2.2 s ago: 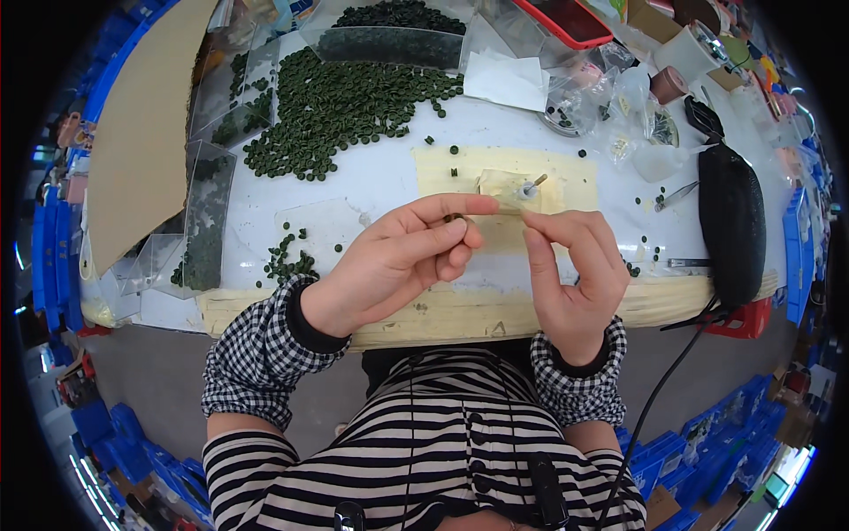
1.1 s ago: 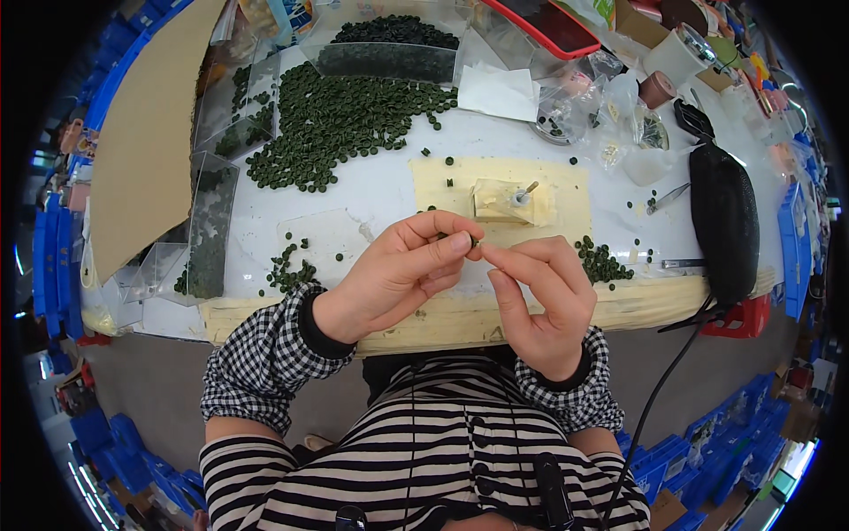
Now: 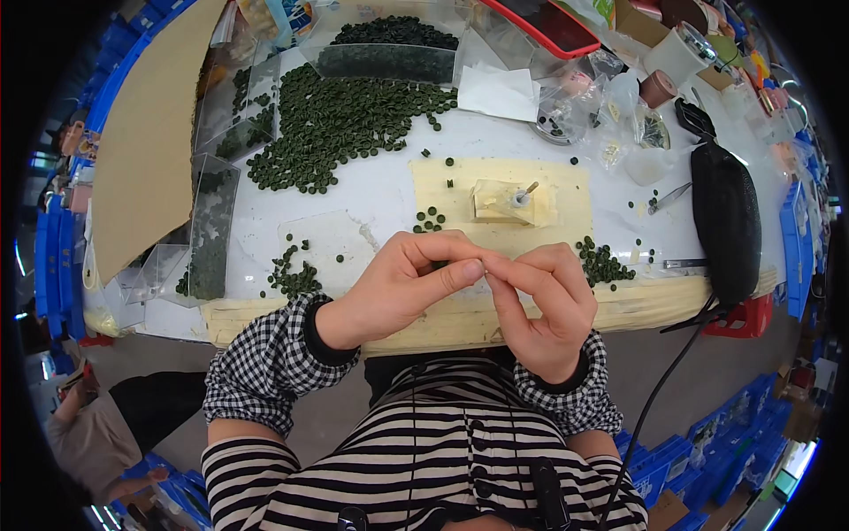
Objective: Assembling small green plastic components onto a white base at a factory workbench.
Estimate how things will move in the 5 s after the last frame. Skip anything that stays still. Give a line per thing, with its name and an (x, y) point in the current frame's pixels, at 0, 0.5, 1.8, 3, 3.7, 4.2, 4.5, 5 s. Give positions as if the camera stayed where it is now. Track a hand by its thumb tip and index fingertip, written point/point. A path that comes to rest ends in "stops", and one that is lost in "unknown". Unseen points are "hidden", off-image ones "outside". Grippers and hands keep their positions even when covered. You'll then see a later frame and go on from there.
glue needle with wooden handle: (531, 189) (531, 189) (575, 218) (523, 186) stops
small green plastic disc: hidden hidden (467, 228) (468, 233) (467, 236) (472, 242) (476, 244) (479, 248)
left hand: (479, 270)/(498, 267) (479, 282)/(493, 281) (462, 237)/(475, 230) (460, 240)/(472, 230) (459, 243)/(470, 234) (459, 252)/(472, 234) (464, 255)/(478, 235) (463, 260)/(477, 238)
right hand: (496, 277)/(495, 254) (493, 293)/(497, 270) (573, 212)/(587, 204) (574, 192)/(588, 175) (580, 245)/(587, 239) (514, 256)/(514, 239) (498, 263)/(499, 238) (496, 260)/(500, 240)

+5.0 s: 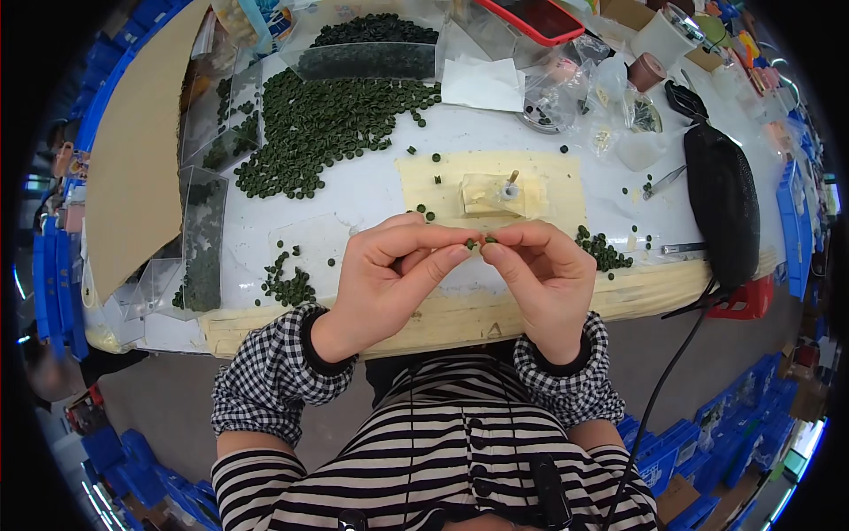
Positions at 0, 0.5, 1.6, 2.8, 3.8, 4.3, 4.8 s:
small green plastic cap: (490, 240) (479, 241) (467, 236) (472, 244) stops
right hand: (489, 256)/(492, 235) (482, 258)/(484, 240) (482, 269)/(472, 241) (478, 277)/(472, 245) (482, 277)/(477, 245) stops

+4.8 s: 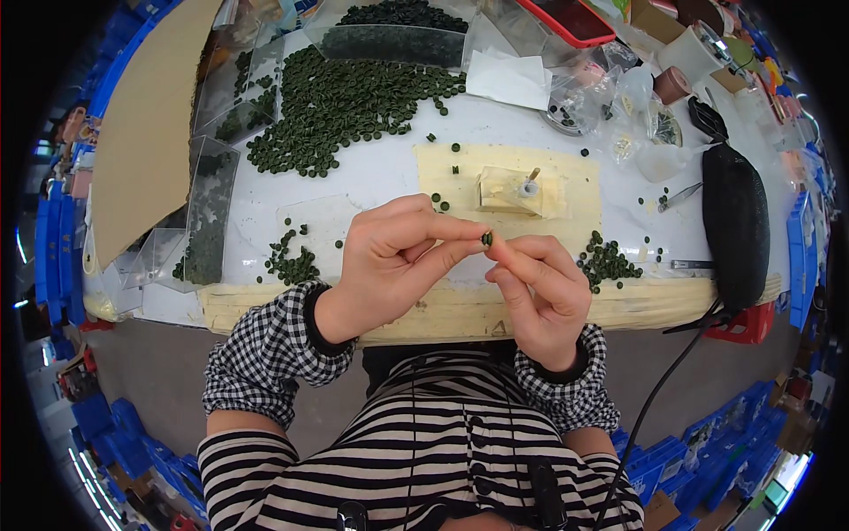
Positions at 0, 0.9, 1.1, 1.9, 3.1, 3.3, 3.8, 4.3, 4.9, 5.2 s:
glue needle with wooden handle: (532, 175) (532, 175) (532, 175) (532, 175) (574, 184) (557, 218) (515, 216) (566, 195) (533, 175) (533, 175)
small green plastic disc: (486, 239) (487, 240) (485, 240) (466, 251) stops
small green plastic cap: (490, 239) (492, 238) (489, 240) (466, 251) stops
left hand: (467, 248)/(479, 227) (471, 254)/(483, 228) (472, 253)/(483, 229) (460, 218)/(477, 212) (455, 213)/(480, 218) (461, 220)/(486, 222) (462, 224)/(491, 223) (461, 225)/(486, 225) stops
right hand: (494, 270)/(493, 238) (500, 265)/(498, 235) (499, 268)/(496, 238) (580, 269)/(586, 260) (573, 196)/(589, 180) (567, 216)/(576, 201) (526, 210)/(521, 205) (580, 190)/(580, 183) (572, 262)/(581, 259) (559, 259)/(566, 254)

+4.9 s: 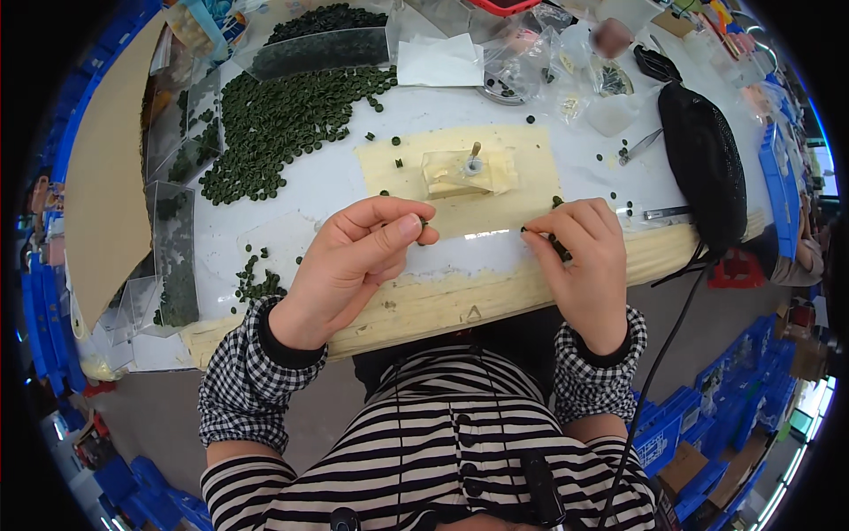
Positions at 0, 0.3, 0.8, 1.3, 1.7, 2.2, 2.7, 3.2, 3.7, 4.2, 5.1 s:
small green plastic cap: (524, 230) (515, 221) (440, 227) (437, 229) (431, 220) (436, 217) stops
left hand: (406, 220)/(426, 211) (407, 221)/(427, 212) (415, 229)/(434, 220) (412, 225)/(432, 221) (408, 223)/(426, 214) (420, 233)/(426, 212) (421, 240)/(424, 221) stops
right hand: (538, 232)/(546, 228) (522, 232)/(528, 225) (446, 237)/(452, 228) (442, 246)/(448, 228) (446, 248)/(440, 218) (446, 249)/(439, 217) (447, 251)/(440, 219) (446, 255)/(437, 224) (447, 256)/(437, 226) (447, 253)/(440, 222) (450, 251)/(444, 219)

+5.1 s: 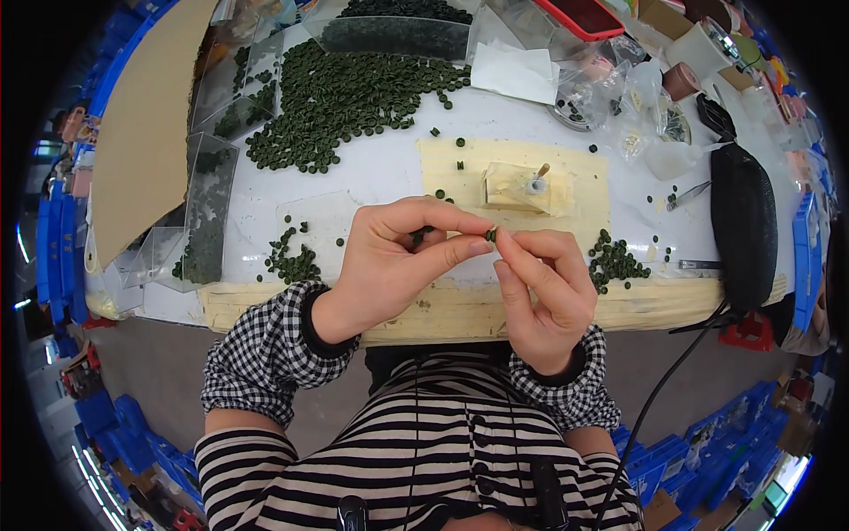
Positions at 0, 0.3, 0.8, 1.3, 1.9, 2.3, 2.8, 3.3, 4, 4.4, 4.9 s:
glue needle with wooden handle: (541, 173) (541, 173) (541, 173) (541, 173) (541, 173) (541, 173) (541, 173) (541, 173) (541, 173) (569, 209) (527, 219)
small green plastic disc: (490, 235) (490, 236) (490, 238) (487, 239) (493, 243) (489, 255) stops
small green plastic cap: (494, 235) (494, 236) (494, 238) (491, 239) (495, 243) (489, 255) stops
small green plastic disc: hidden hidden hidden hidden hidden hidden hidden hidden (457, 189) (477, 209) (486, 228)
left hand: (475, 251)/(485, 226) (476, 249)/(483, 227) (472, 251)/(482, 230) (469, 250)/(482, 232) (473, 257)/(481, 234) (457, 210)/(471, 195) (404, 149)/(438, 152) (417, 157)/(447, 148) (443, 186)/(471, 180) (460, 203)/(488, 198) (469, 218)/(495, 223)
right hand: (497, 265)/(500, 233) (496, 266)/(499, 235) (494, 268)/(497, 237) (494, 264)/(494, 236) (545, 248)/(553, 218) (592, 177)/(597, 152) (573, 167)/(576, 151) (570, 171)/(575, 154) (552, 178)/(555, 166) (577, 206)/(585, 191) (538, 210)/(534, 201)

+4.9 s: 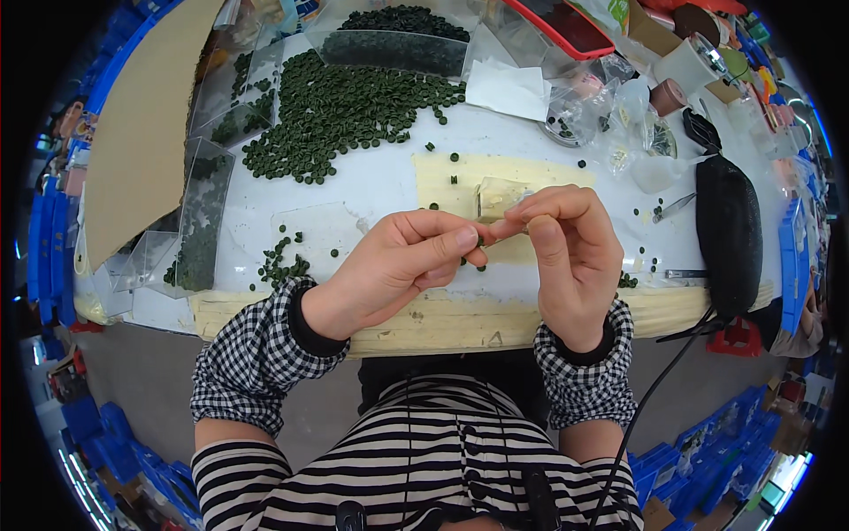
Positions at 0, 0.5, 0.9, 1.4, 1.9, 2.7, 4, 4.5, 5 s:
glue needle with wooden handle: (520, 231) (548, 220) (534, 186) stops
small green plastic cap: hidden hidden hidden hidden hidden (505, 246) (490, 235) (484, 243) (484, 240)
left hand: (463, 230)/(487, 235) (461, 231)/(487, 236) (455, 227)/(477, 224) (451, 224)/(471, 218) (457, 237)/(477, 223) (461, 251)/(477, 245) (467, 258)/(476, 229) stops
right hand: (530, 222)/(526, 214) (560, 208)/(557, 203) (547, 194)/(562, 176) (590, 273)/(597, 268) (555, 258)/(560, 248) (515, 253)/(504, 239) (488, 268)/(490, 239) stops

